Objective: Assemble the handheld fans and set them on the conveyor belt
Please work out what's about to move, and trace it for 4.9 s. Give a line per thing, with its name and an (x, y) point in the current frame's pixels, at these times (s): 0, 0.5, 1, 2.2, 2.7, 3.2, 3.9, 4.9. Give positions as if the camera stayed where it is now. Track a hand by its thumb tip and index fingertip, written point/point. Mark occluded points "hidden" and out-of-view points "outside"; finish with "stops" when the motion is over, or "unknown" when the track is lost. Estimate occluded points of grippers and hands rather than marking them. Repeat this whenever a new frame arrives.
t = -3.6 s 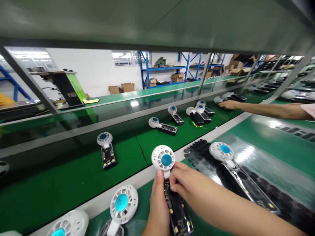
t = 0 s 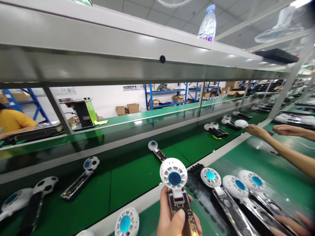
white handheld fan with lit handle: (178, 198) (136, 161) (189, 143) stops
white handheld fan with blue center: (223, 163) (265, 199) stops
white handheld fan with blue center: (157, 151) (161, 149) (165, 161) (163, 214) (164, 210) (165, 209) (168, 204) (185, 216)
left hand: (180, 206)/(174, 187) (138, 156)/(136, 155) (162, 158)/(162, 159) (163, 195)/(169, 195) (164, 196)/(169, 193) (165, 196)/(170, 194) (171, 207)/(164, 193) (174, 217)/(174, 200)

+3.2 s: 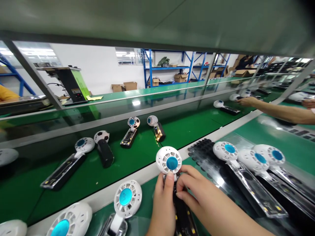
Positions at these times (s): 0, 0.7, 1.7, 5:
white handheld fan with blue center: (174, 185) (177, 179) (200, 192) (212, 177)
soccer-ball patterned handheld fan: (131, 130) (131, 130) (131, 130) (163, 176)
left hand: (170, 169)/(174, 167) (178, 180)/(167, 166) (182, 191)/(180, 173) (163, 171)/(158, 167)
right hand: (182, 191)/(179, 197) (191, 178)/(183, 168) (193, 212)/(184, 181) unknown

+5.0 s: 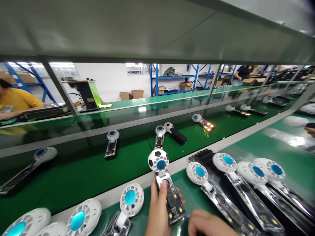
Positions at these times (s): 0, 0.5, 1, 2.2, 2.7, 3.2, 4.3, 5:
soccer-ball patterned handheld fan: (164, 181) (174, 185) (172, 184) hidden hidden (177, 126) (183, 132) (183, 132)
white handheld fan with blue center: (160, 137) (160, 137) (160, 137) (160, 137) (187, 125) (206, 127) (161, 190) (165, 187)

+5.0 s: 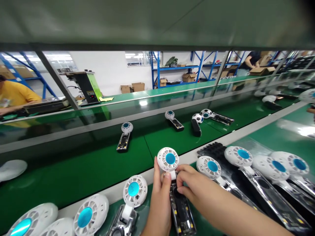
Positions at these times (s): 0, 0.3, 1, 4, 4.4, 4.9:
white handheld fan with blue center: (173, 182) (173, 183) (173, 183) (202, 117) stops
white handheld fan with blue center: (174, 120) (174, 120) (174, 120) hidden (187, 197) (186, 193)

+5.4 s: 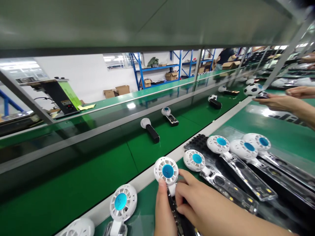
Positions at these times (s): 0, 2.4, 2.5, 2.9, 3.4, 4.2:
white handheld fan with blue center: (172, 193) (130, 131) stops
white handheld fan with blue center: (169, 116) (192, 179) (190, 185) (182, 212) stops
left hand: (161, 177)/(173, 175) (170, 136)/(162, 133) unknown
right hand: (184, 204)/(179, 207) (208, 234)/(192, 178) outside/(190, 198) (219, 234)/(211, 235) (199, 221)/(197, 228) (197, 223)/(197, 231)

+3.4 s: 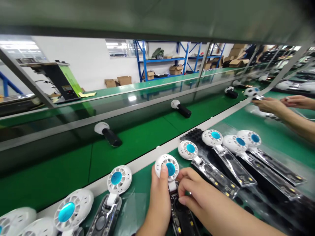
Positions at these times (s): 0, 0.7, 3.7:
white handheld fan with blue center: (250, 159) (250, 159) (180, 190)
white handheld fan with blue center: (173, 189) (173, 189) (118, 149)
left hand: (162, 163)/(165, 162) (163, 164)/(168, 165) (173, 168)/(172, 165)
right hand: (186, 199)/(183, 203) (184, 200)/(182, 206) (193, 197)/(192, 204)

